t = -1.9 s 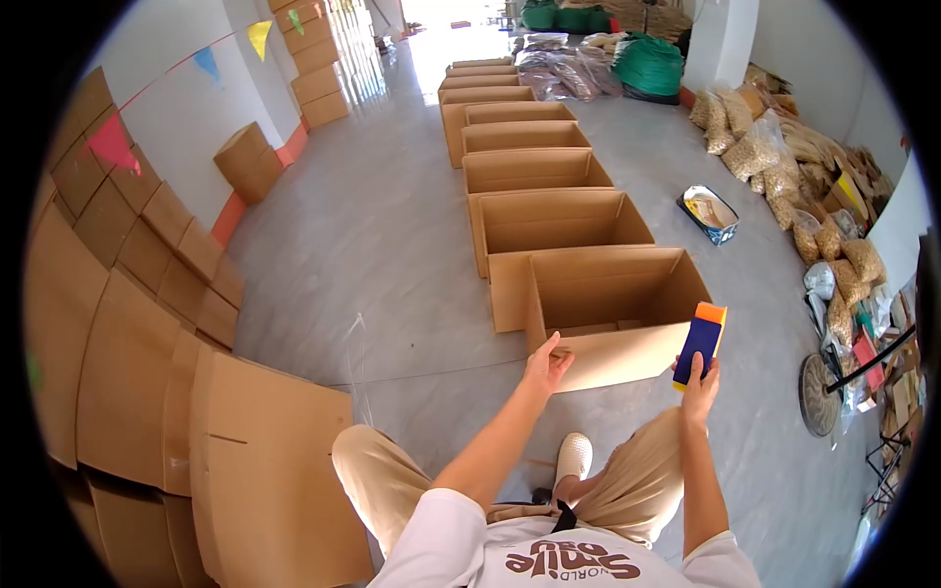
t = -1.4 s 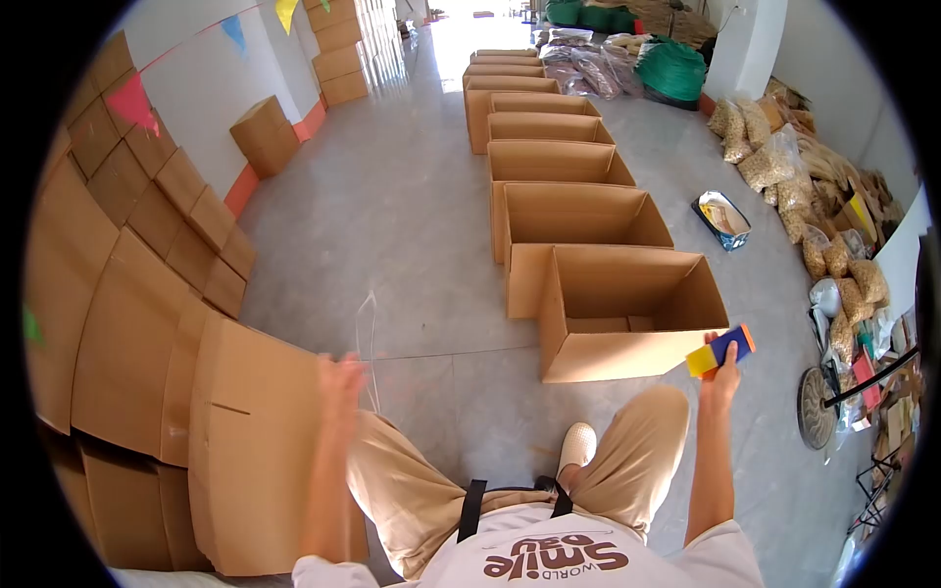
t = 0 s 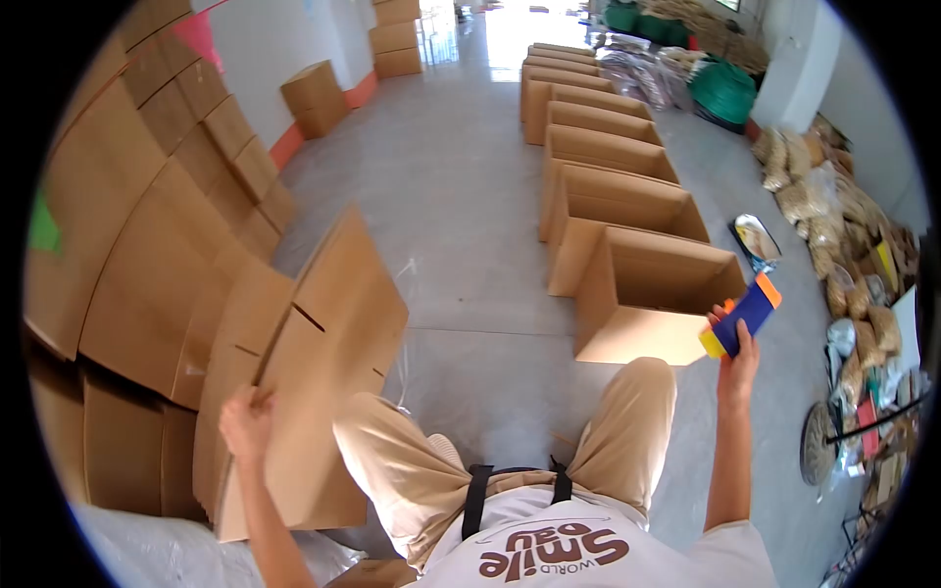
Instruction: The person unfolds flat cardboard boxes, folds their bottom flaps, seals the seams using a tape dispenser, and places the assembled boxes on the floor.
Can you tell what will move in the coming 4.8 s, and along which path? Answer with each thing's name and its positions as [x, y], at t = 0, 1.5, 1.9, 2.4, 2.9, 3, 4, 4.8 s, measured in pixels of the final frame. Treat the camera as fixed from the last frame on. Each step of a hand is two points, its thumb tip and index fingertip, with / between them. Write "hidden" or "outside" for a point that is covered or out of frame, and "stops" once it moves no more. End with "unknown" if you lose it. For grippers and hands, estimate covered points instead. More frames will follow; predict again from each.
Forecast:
blue and orange tape dispenser: [743, 318] [563, 381] [557, 291] [531, 276] [510, 380] [500, 389] [560, 354] [460, 356]
brown cardboard box: [316, 385] [469, 407] [464, 360] [451, 371] [498, 380] [494, 380] stops
left hand: [268, 404]/[256, 395] [408, 401]/[419, 400] [456, 444]/[464, 440] [342, 330]/[334, 324] [408, 402]/[395, 374] [382, 430]/[389, 385] [420, 340]/[404, 326] [417, 332]/[394, 318]
right hand: [743, 319]/[732, 306] [561, 429]/[580, 388] [545, 333]/[577, 312] [520, 316]/[549, 288] [511, 418]/[522, 387] [502, 420]/[505, 386] [556, 372]/[546, 370] [471, 354]/[470, 365]

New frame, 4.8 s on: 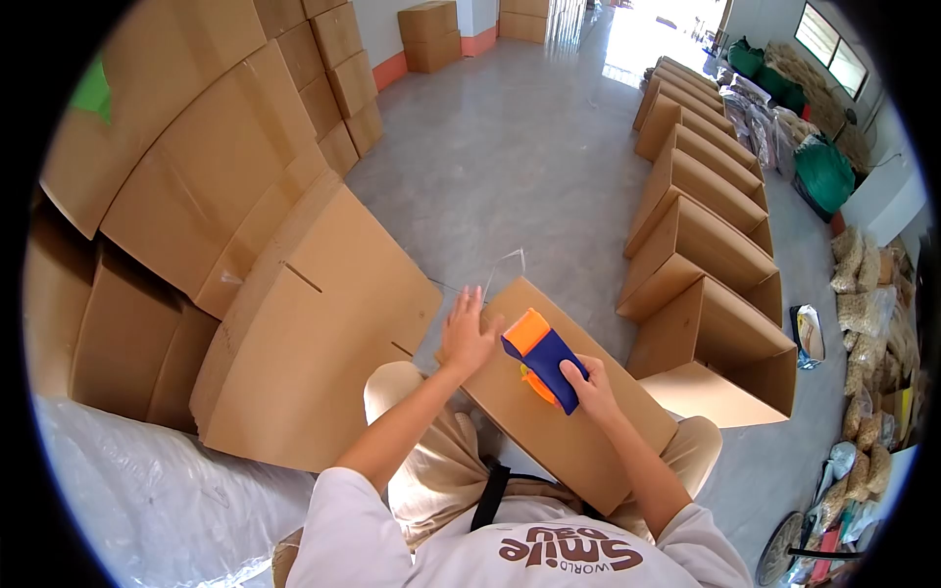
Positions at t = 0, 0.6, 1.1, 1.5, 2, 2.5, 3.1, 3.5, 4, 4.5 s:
blue and orange tape dispenser: [544, 360] [544, 367] [547, 372] [555, 379] [632, 451] [711, 456] [597, 436] [627, 379] [682, 292] [627, 382]
brown cardboard box: [556, 394] [553, 387] [556, 397] [565, 397] [563, 379] [530, 333] [524, 331] [527, 323] [603, 173] [602, 200]
left hand: [499, 314]/[478, 291] [470, 286]/[466, 290] [477, 336]/[477, 346] [491, 304]/[480, 324] [492, 289]/[466, 265] [515, 310]/[466, 263] [510, 306]/[460, 257] [452, 262]/[423, 238] [411, 232]/[360, 187] [285, 326]/[261, 299]
right hand: [559, 363]/[549, 372] [560, 375]/[560, 374] [561, 377]/[563, 382] [580, 389]/[576, 391] [642, 461]/[640, 457] [712, 449]/[715, 448] [594, 426]/[599, 441] [624, 375]/[620, 375] [676, 301]/[681, 303] [626, 395]/[625, 390]

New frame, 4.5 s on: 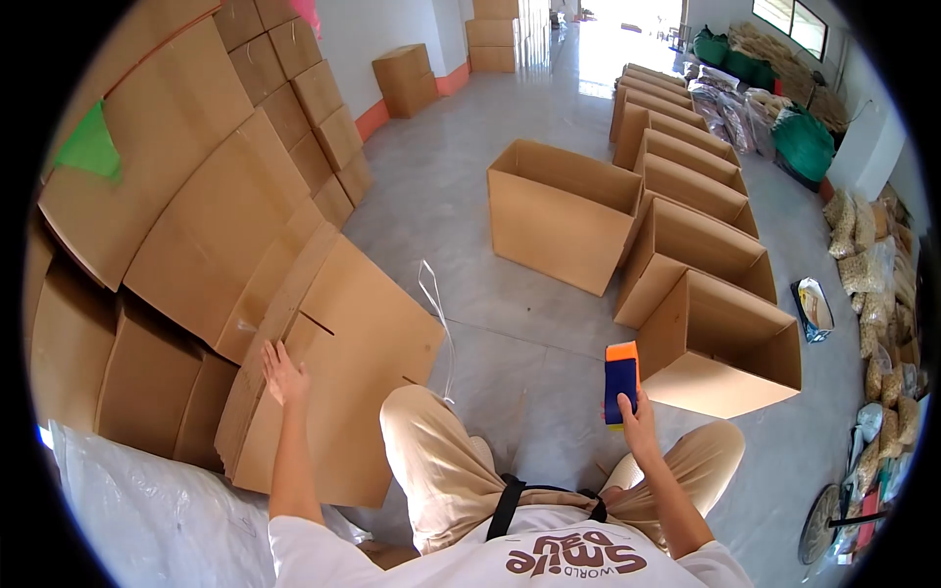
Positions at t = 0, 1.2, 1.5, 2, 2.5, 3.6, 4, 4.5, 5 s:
blue and orange tape dispenser: [622, 382] [620, 391] [635, 390] [631, 305] [688, 391] [708, 296] [645, 386] [593, 364] [547, 364]
brown cardboard box: [335, 375] [525, 379] [535, 391] [542, 373] [557, 391] [576, 389] [573, 399] stops
left hand: [299, 367]/[274, 344] [527, 383]/[521, 375] [500, 410]/[503, 407] [550, 493]/[549, 490] [446, 327]/[444, 313] [488, 382]/[507, 326] [520, 354]/[490, 327] [502, 337]/[484, 328] [495, 328]/[472, 314]
right hand: [622, 394]/[622, 391] [600, 444]/[629, 391] [618, 424]/[646, 412] [613, 336]/[641, 323] [659, 426]/[681, 388] [708, 310]/[698, 310] [629, 398]/[626, 395] [606, 375]/[604, 374] [559, 361]/[551, 371]

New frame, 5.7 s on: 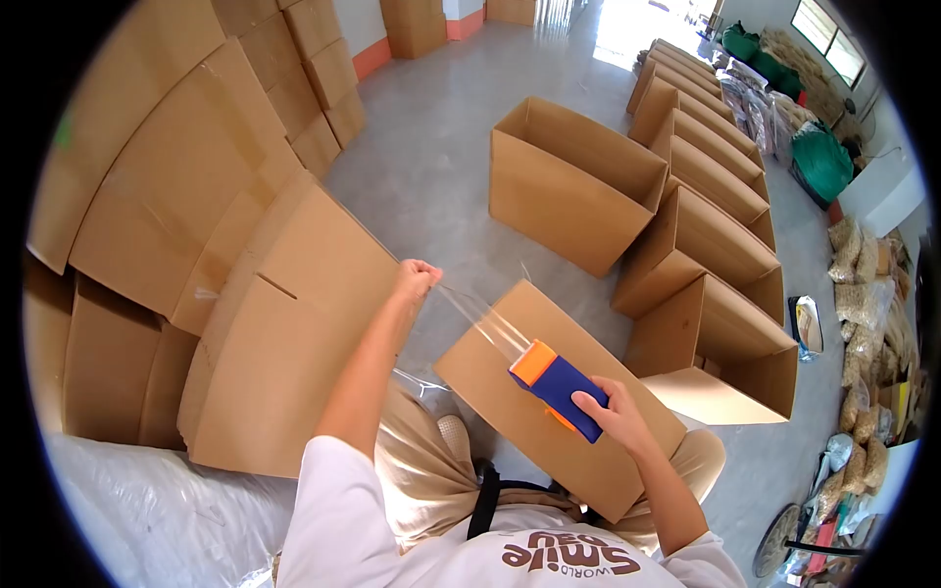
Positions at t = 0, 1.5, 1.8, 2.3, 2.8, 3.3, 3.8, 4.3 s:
blue and orange tape dispenser: [559, 390] [610, 414] [697, 462] [580, 434] [611, 414] [736, 311] [660, 373] [756, 405]
brown cardboard box: [559, 398] [524, 348] [524, 351] [511, 342] [518, 344] [590, 180] [585, 240] [600, 230]
left hand: [440, 274]/[439, 276] [496, 314]/[459, 276] [507, 325]/[461, 280] [500, 326]/[453, 278] [450, 282]/[415, 256] [416, 258]/[349, 209] [512, 324]/[467, 256] [581, 299]/[596, 236]
right hand: [574, 394]/[570, 389] [625, 421]/[623, 418] [714, 466]/[709, 465] [557, 428]/[570, 427] [618, 403]/[605, 412] [727, 336]/[723, 330] [659, 388]/[665, 382] [751, 420]/[747, 420]

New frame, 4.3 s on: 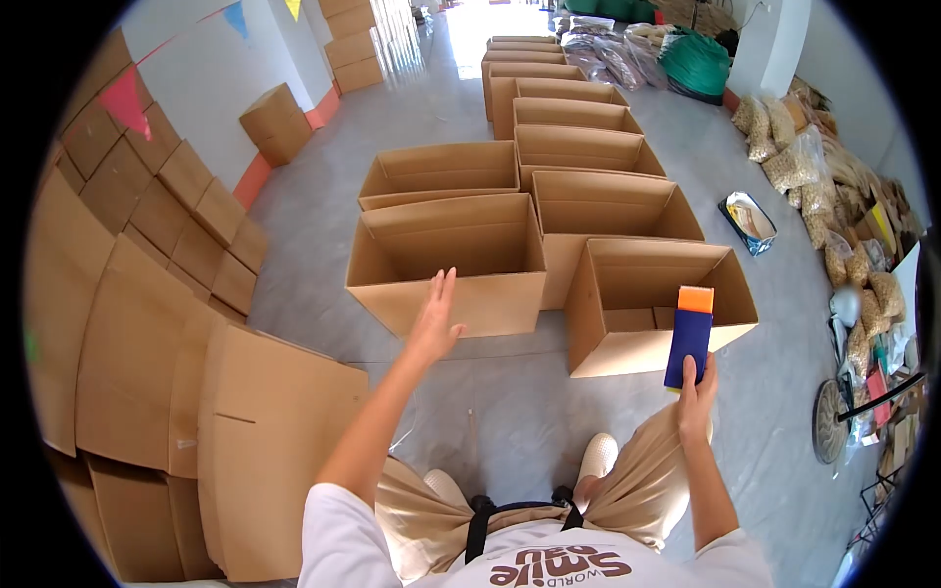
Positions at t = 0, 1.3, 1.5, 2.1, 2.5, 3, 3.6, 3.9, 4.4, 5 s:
blue and orange tape dispenser: [690, 338] [650, 327] [631, 328] [621, 337] [685, 338] [521, 427] [551, 343] [507, 320] [571, 445] [503, 436]
brown cardboard box: [447, 262] [425, 240] stops
brown cardboard box: [276, 453] [276, 453] [276, 453] [301, 458] [380, 409] [443, 429] [445, 418] [445, 405] [491, 431] [499, 428]
left hand: [467, 327]/[449, 267] [245, 458]/[209, 444] [257, 498]/[225, 475] [275, 478]/[263, 474] [292, 436]/[283, 432] [418, 427]/[416, 425] [439, 498]/[444, 498] [411, 447]/[415, 422] [353, 398]/[356, 389] [392, 484]/[391, 437]
right hand: [690, 356]/[690, 357] [654, 346]/[657, 338] [638, 344]/[639, 335] [625, 355]/[626, 347] [681, 353]/[672, 334] [529, 479]/[542, 416] [538, 385]/[569, 361] [495, 357]/[524, 335] [560, 485]/[577, 455] [515, 459]/[512, 442]

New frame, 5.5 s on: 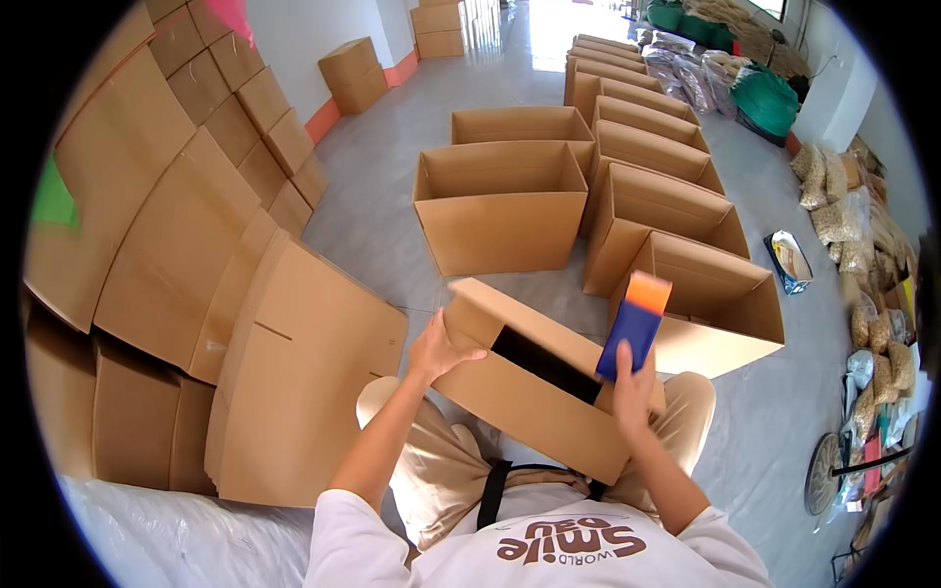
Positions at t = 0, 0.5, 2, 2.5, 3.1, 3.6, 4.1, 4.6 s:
blue and orange tape dispenser: [635, 328] [580, 352] [495, 346] [519, 359] [560, 383] [656, 442] [576, 379] [658, 417]
brown cardboard box: [538, 378] [537, 377] [515, 370] [537, 383] [532, 379] [543, 382] [485, 333] [484, 332]
left hand: [481, 361]/[434, 307] [461, 323]/[446, 309] [433, 299]/[432, 303] [462, 340]/[463, 349] [436, 305]/[454, 319] [450, 317]/[455, 322] [479, 325]/[458, 295] [482, 331]/[456, 292]
right hand: [624, 345]/[630, 331] [585, 363]/[584, 358] [507, 348]/[511, 345] [528, 364]/[533, 362] [577, 384]/[574, 387] [666, 446]/[668, 447] [590, 385]/[592, 382] [641, 417]/[663, 425]

